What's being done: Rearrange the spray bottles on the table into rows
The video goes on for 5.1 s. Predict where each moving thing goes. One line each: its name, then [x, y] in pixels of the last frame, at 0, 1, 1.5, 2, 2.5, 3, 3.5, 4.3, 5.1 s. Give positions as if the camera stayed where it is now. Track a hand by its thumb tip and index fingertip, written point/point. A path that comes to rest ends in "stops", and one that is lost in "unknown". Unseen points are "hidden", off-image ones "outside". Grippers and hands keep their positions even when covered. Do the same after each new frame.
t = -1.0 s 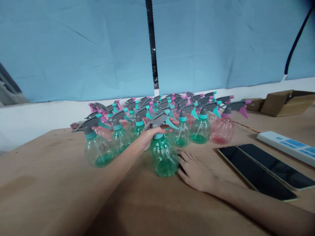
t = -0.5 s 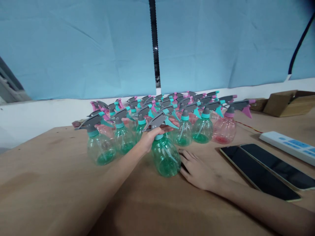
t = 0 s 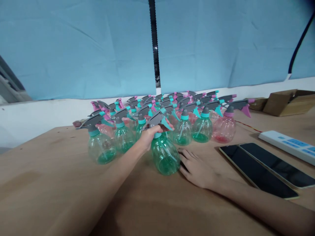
green spray bottle with grey and teal trigger: [164, 149] [164, 150] [164, 150] [163, 150] [164, 151] [162, 152] [130, 157] [122, 147] [124, 139]
left hand: [164, 131]/[170, 129] [163, 131]/[170, 124] [164, 131]/[171, 125] [163, 131]/[170, 123] [164, 132]/[170, 129] [164, 132]/[174, 128] [136, 144]/[138, 137] [126, 153]/[121, 136] [128, 144]/[128, 129]

